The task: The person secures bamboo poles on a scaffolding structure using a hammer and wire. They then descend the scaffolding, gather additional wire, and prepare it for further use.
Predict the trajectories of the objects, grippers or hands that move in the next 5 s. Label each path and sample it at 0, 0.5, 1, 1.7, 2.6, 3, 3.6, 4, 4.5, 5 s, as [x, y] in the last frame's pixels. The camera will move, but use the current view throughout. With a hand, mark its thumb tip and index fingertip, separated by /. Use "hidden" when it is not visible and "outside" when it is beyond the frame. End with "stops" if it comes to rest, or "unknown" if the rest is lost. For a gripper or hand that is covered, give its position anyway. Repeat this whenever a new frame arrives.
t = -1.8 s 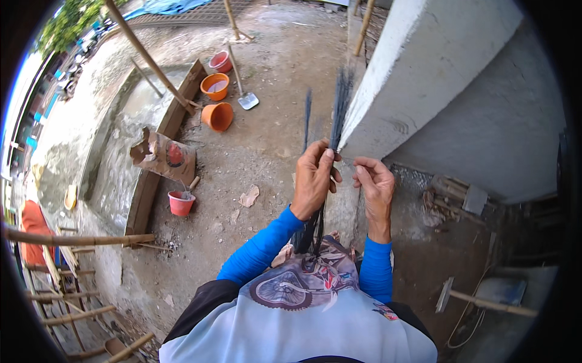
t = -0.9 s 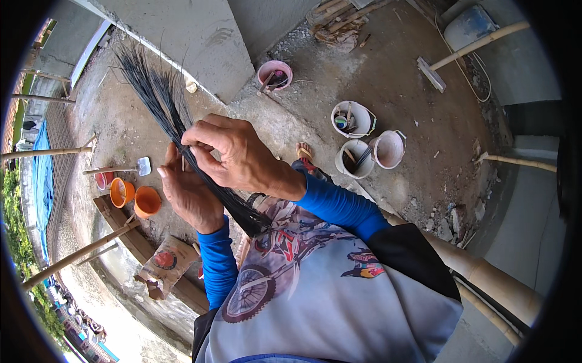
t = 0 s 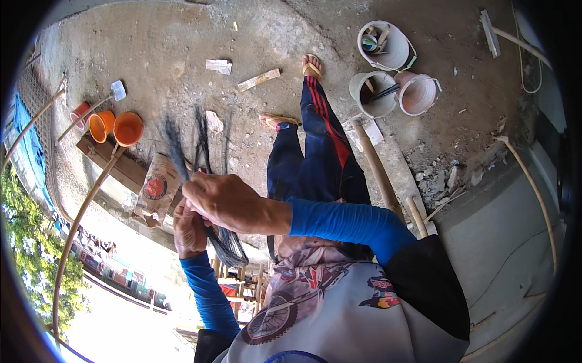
bundle of black tie wire: [200, 195] [242, 177] [253, 184] [268, 175] [256, 182] [263, 193] [235, 202] [200, 232] [188, 276] [176, 274]
left hand: [187, 200]/[194, 197] [243, 185]/[247, 185] [255, 189]/[256, 188] [270, 178]/[273, 179] [257, 187]/[260, 186] [260, 197]/[266, 192] [232, 207]/[232, 202] [195, 241]/[194, 226] [177, 282]/[172, 269] [179, 291]/[172, 279]
right hand: [201, 210]/[194, 197] [244, 185]/[245, 180] [257, 187]/[257, 183] [272, 178]/[273, 173] [249, 112]/[249, 110] [248, 98]/[247, 97] [231, 122]/[232, 118] [213, 159]/[215, 156] [208, 202]/[212, 187] [175, 287]/[180, 282]

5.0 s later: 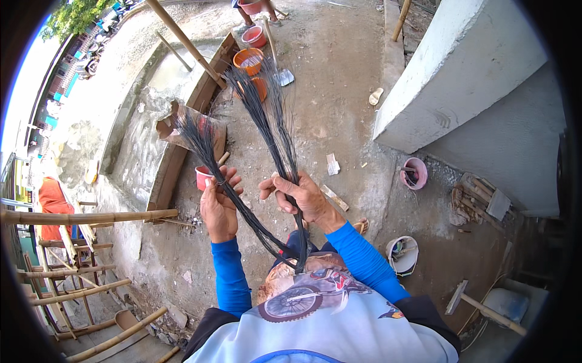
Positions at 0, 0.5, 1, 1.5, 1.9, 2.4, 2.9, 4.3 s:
bundle of black tie wire: [277, 181] [278, 160] [273, 150] [286, 182] [288, 176] [290, 175] [286, 177] [306, 189]
left hand: [202, 183]/[217, 171] [292, 158]/[297, 158] [281, 157]/[283, 164] [288, 183]/[296, 190] [287, 180]/[299, 182] [282, 186]/[285, 180] [282, 184]/[281, 163] [307, 176]/[310, 165]
right hand: [277, 182]/[262, 188] [283, 199]/[285, 189] [292, 158]/[287, 156] [285, 160]/[281, 163] [292, 162]/[286, 154] [291, 165]/[286, 158] [294, 179]/[293, 177] [315, 179]/[308, 177]

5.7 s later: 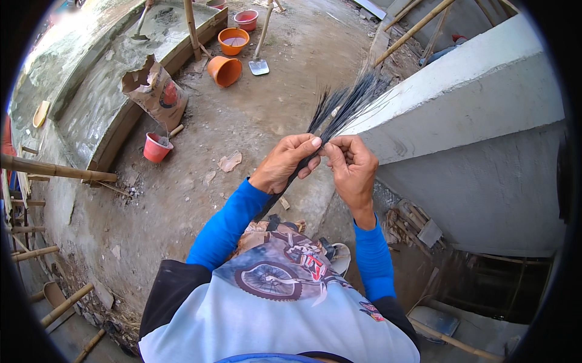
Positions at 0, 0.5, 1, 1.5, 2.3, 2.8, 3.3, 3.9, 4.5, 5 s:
bundle of black tie wire: [314, 150] [314, 148] [312, 155] [283, 117] [299, 132] [291, 134] [301, 173] [317, 262] [307, 285] [307, 285]
left hand: [319, 137]/[322, 153] [327, 137]/[327, 154] [334, 145]/[331, 162] [328, 142]/[321, 153] [348, 159]/[337, 173] [349, 164]/[340, 177] [368, 161]/[365, 173] [340, 216]/[330, 217] [300, 191]/[290, 190] [345, 177]/[338, 175]
right hand: [330, 143]/[333, 143] [340, 148]/[342, 143] [344, 162]/[348, 158] [335, 146]/[328, 156] [338, 177]/[344, 179] [345, 165]/[335, 170] [307, 214]/[314, 216] [336, 271]/[334, 275] [311, 256]/[309, 260] [331, 267]/[326, 269]

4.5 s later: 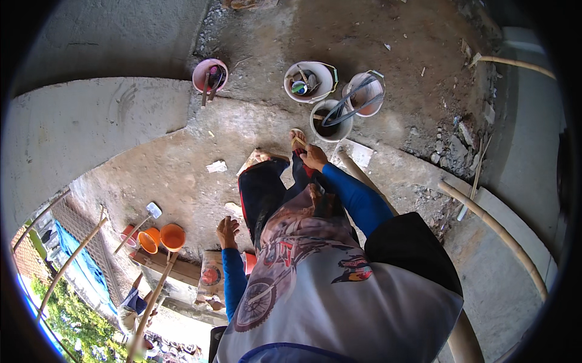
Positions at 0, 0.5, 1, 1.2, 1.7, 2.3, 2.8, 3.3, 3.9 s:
left hand: [226, 216]/[231, 217] [195, 148]/[198, 151] [206, 40]/[205, 46] [212, 46]/[210, 50] outside outside outside unknown
right hand: [300, 155]/[306, 150] [313, 123]/[316, 128] [312, 108]/[314, 116] [329, 67]/[330, 72] [381, 4]/[382, 9] [378, 53]/[373, 52] [453, 43]/[452, 44] outside unknown

